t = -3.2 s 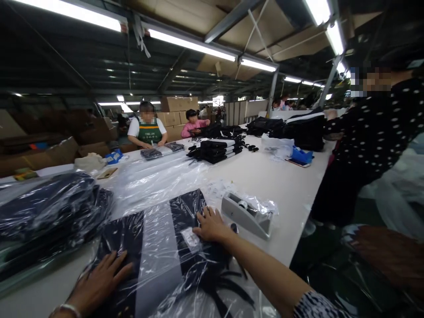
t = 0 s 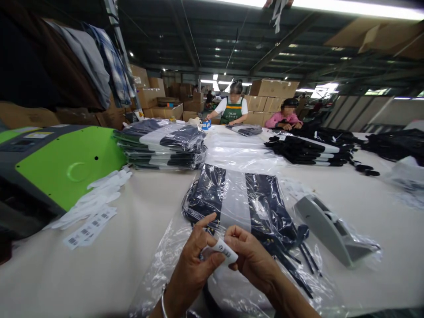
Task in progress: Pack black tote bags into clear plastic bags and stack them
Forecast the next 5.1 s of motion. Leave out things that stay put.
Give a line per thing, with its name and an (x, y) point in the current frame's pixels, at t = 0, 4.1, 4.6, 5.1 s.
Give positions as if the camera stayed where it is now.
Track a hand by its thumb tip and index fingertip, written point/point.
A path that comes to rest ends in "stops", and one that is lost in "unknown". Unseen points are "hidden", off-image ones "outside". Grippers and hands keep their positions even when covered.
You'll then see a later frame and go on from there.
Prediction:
white barcode sticker: (224, 252) (132, 221) (181, 234) (193, 245)
white label backing paper: (220, 252) (126, 234) (184, 247) (195, 249)
left hand: (223, 254)/(222, 254) (125, 224)/(126, 201) (183, 245)/(183, 226) (194, 239)/(194, 236)

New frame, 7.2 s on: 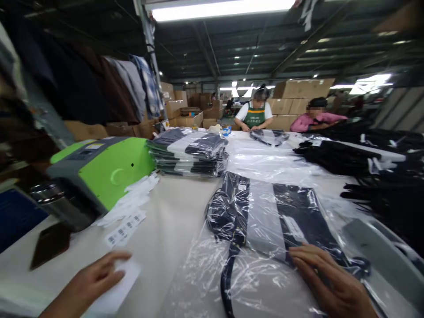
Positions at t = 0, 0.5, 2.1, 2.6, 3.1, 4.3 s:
black tote bags in clear plastic bag: (264, 228) (264, 228) (268, 220) (256, 217) (247, 229) (259, 238)
white barcode sticker: hidden hidden hidden (242, 239) (239, 260) (174, 242)
right hand: (299, 269)/(294, 259) (270, 247)/(270, 224) (292, 235)/(275, 227) unknown

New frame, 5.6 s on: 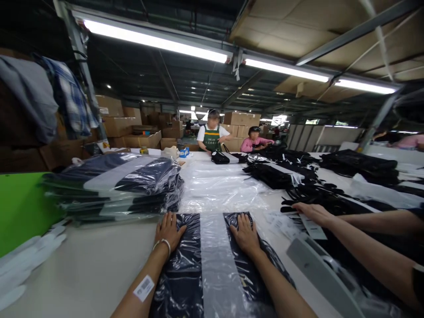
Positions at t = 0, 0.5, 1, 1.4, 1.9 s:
white barcode sticker: (144, 288) outside outside outside outside
left hand: (184, 227)/(174, 216) outside/(187, 300) outside/(196, 286) outside/(195, 280) outside/(196, 283)
right hand: (232, 228)/(240, 218) outside/(241, 295) outside/(234, 279) outside unknown

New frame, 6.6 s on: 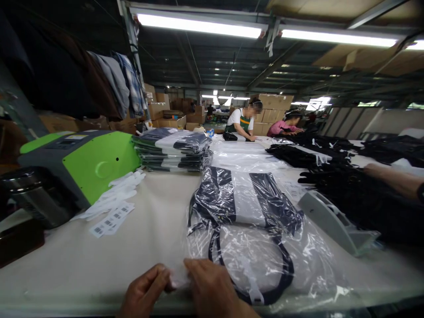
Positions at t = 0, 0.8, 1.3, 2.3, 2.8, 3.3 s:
white barcode sticker: hidden (136, 275) (144, 268) (188, 255) hidden hidden
left hand: (164, 271)/(166, 290) (205, 214)/(202, 218) (201, 208)/(198, 209) (233, 213)/(229, 211) stops
right hand: (190, 277)/(183, 263) (228, 210)/(227, 219) (237, 213)/(237, 215) (291, 208)/(289, 206) (356, 233)/(365, 226) unknown

